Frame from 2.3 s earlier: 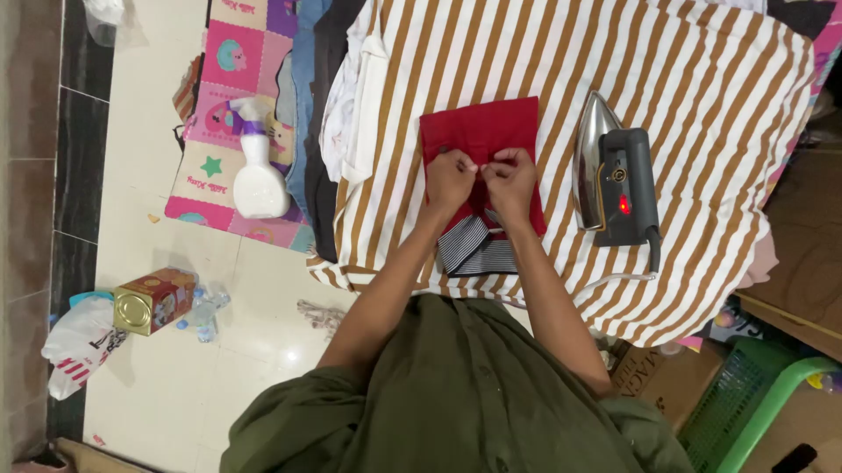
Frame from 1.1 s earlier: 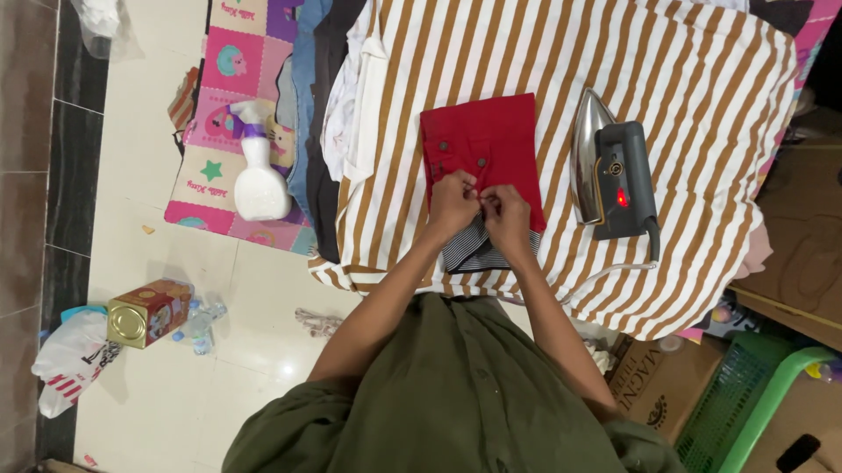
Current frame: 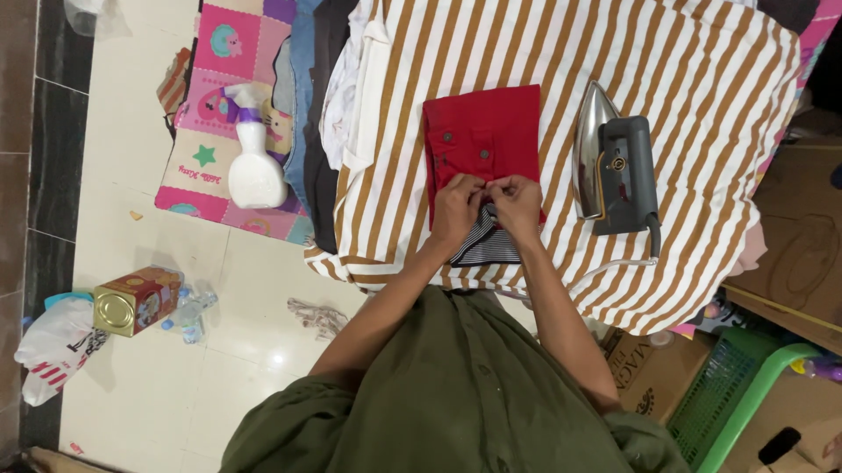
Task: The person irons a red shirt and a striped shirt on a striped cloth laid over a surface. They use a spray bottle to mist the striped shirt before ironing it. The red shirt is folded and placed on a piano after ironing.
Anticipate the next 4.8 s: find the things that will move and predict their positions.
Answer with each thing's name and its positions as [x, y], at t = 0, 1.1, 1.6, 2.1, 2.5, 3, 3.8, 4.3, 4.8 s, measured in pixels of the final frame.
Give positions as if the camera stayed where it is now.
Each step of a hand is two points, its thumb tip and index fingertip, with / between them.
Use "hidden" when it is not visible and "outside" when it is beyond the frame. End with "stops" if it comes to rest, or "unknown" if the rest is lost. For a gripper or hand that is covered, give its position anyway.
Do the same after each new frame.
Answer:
gray clothes iron: [614, 166] [614, 166] [614, 166] [614, 166] [614, 166] [614, 166] [501, 136] [510, 163] [516, 128]
left hand: [479, 191]/[481, 182] [473, 200]/[472, 187] [475, 191]/[473, 189] [446, 187]/[433, 174] [460, 188]/[448, 153] [482, 211]/[465, 114] [460, 187]/[423, 152] stops
right hand: [492, 183]/[490, 185] [487, 188]/[488, 184] [485, 191]/[503, 173] [526, 183]/[535, 189] [510, 178]/[529, 157] [539, 153]/[602, 124] [486, 113]/[518, 123] [496, 132]/[527, 157] [508, 91]/[547, 105]

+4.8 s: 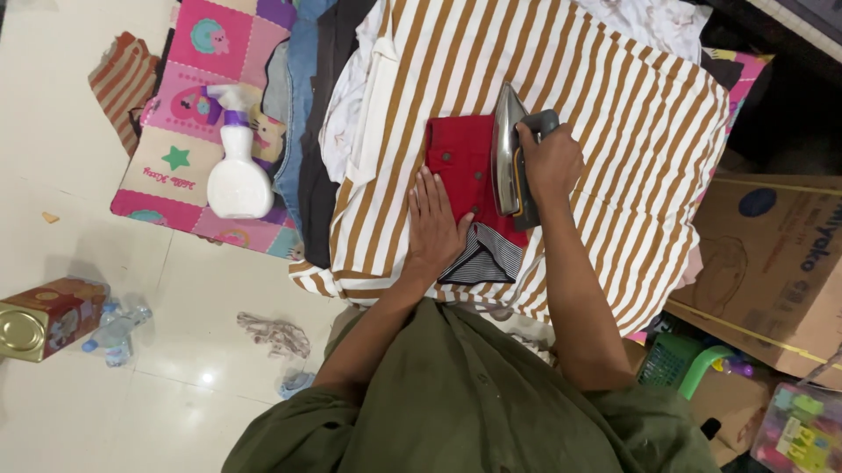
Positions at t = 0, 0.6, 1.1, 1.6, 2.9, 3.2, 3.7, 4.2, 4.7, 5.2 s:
gray clothes iron: [520, 160] [523, 179] [525, 203] [528, 242] [472, 234] [487, 246] [518, 207] [516, 148] [521, 258] [514, 271]
left hand: [471, 209]/[433, 176] [471, 210]/[432, 175] [470, 210]/[431, 176] [469, 221]/[433, 184] [440, 266]/[427, 259] [442, 254]/[412, 243] [481, 227]/[448, 187] [484, 229]/[448, 185] [486, 275]/[468, 215] [479, 258]/[469, 250]
right hand: [516, 127]/[550, 141] [523, 144]/[553, 158] [526, 174]/[555, 191] [528, 217]/[553, 226] [463, 233]/[493, 217] [480, 253]/[504, 226] [516, 191]/[547, 194] [516, 114]/[547, 124] [519, 257]/[548, 258] [509, 276]/[538, 265]

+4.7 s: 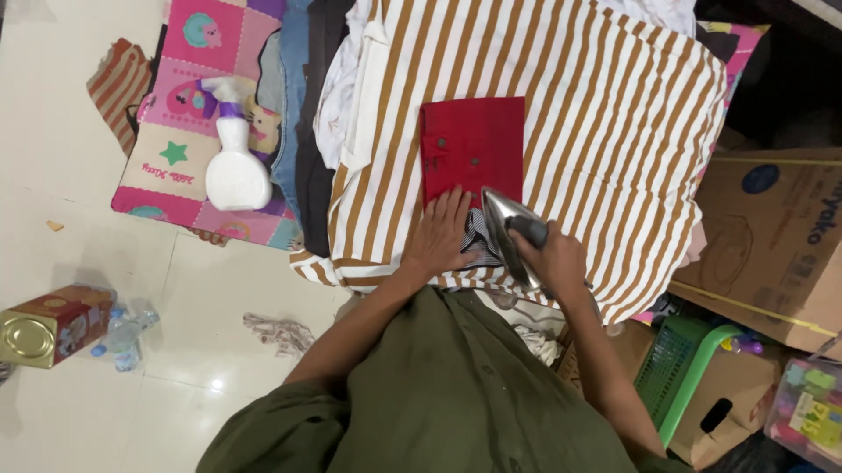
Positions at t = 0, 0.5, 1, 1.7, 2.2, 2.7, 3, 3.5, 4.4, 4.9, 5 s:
gray clothes iron: [518, 236] [511, 250] [510, 259] [538, 247] [442, 226] [503, 247] [524, 164] [495, 161] [518, 175] [556, 230] [575, 230]
left hand: [483, 253]/[463, 193] [475, 234]/[465, 227] [465, 228]/[466, 197] [476, 294]/[482, 261] [373, 208]/[367, 208] [430, 171]/[421, 143] [472, 178]/[443, 139] [454, 194]/[427, 162] [460, 184]/[431, 148] [500, 135]/[480, 103] [499, 142]/[480, 117]
right hand: [516, 234]/[545, 236] [506, 254]/[535, 243] [491, 264]/[520, 253] [529, 253]/[554, 243] [427, 223]/[454, 218] [499, 244]/[527, 238] [517, 144]/[555, 149] [484, 151]/[516, 154] [520, 143]/[549, 162] [554, 210]/[573, 231] [576, 212]/[596, 232]

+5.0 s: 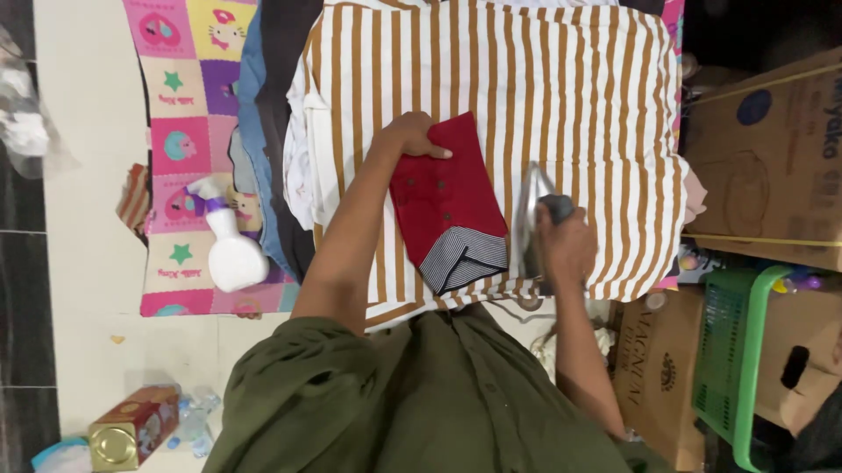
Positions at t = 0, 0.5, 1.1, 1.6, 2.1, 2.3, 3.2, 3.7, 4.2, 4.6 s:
red shirt with striped collar: [449, 202] [459, 45] [419, 149] [419, 149] [419, 149] [419, 149] [419, 149] [419, 149] [419, 149] [477, 168]
gray clothes iron: [545, 225] [552, 227] [459, 193] [370, 160] [414, 155] [375, 128] [426, 158] [442, 84] [512, 141] [537, 195]
left hand: [446, 164]/[424, 146] [464, 122]/[485, 93] [408, 253]/[383, 224] [370, 217]/[364, 224] [369, 223]/[365, 229] [369, 221]/[364, 227] [433, 207]/[403, 180] [447, 228]/[433, 170] [436, 223]/[453, 189] [458, 157]/[454, 139]
right hand: [538, 207]/[566, 220] [550, 203]/[580, 218] [452, 194]/[486, 179] [358, 159]/[391, 142] [400, 149]/[439, 138] [363, 118]/[398, 105] [417, 157]/[449, 150] [430, 69]/[464, 62] [498, 118]/[531, 121] [538, 152]/[552, 149]

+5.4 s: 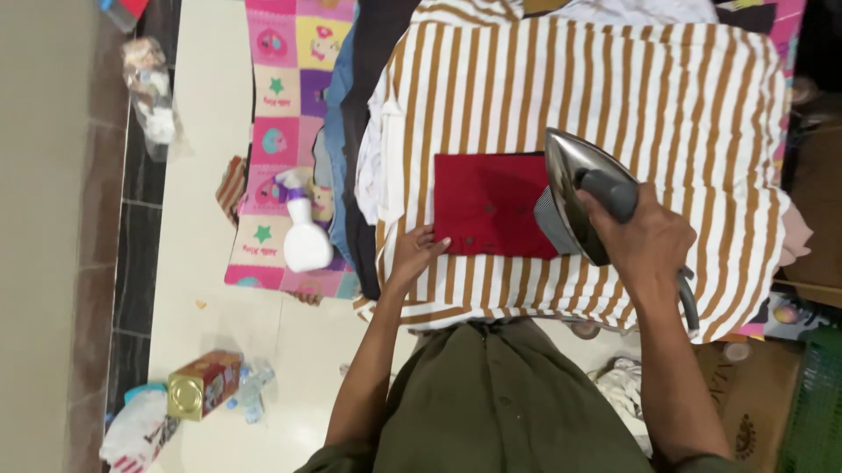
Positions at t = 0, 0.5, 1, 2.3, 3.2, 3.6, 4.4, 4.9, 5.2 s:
red shirt with striped collar: [509, 205] [509, 205] [509, 205] [509, 205] [536, 171] [600, 39] outside outside outside
gray clothes iron: [597, 197] [474, 245] [484, 264] [474, 162] [653, 176] stops
left hand: [449, 239]/[440, 227] [395, 242]/[386, 235] [391, 198]/[390, 193] [470, 217]/[427, 195] [522, 165]/[516, 138] outside outside outside outside
right hand: [582, 199]/[629, 206] [451, 246]/[478, 232] [453, 272]/[476, 248] [441, 183]/[461, 154] [550, 181]/[564, 85] outside outside outside outside

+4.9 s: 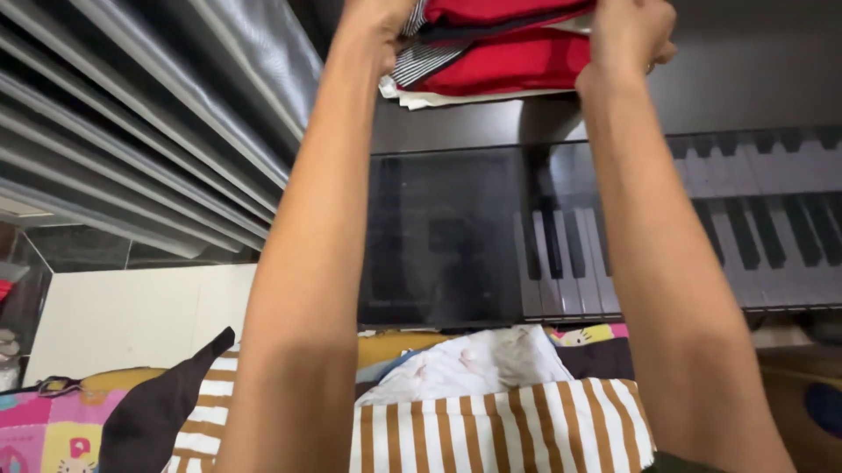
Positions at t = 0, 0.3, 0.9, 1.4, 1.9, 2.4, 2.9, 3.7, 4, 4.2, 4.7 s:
red shirt with striped collar: [500, 11] outside [511, 29] [493, 64] hidden hidden hidden hidden hidden hidden hidden
left hand: [439, 6]/[420, 9] outside [455, 53]/[412, 3] [455, 290]/[405, 239] outside outside outside outside outside outside outside
right hand: outside outside [605, 49]/[603, 57] [544, 390]/[545, 364] outside outside outside outside outside outside outside

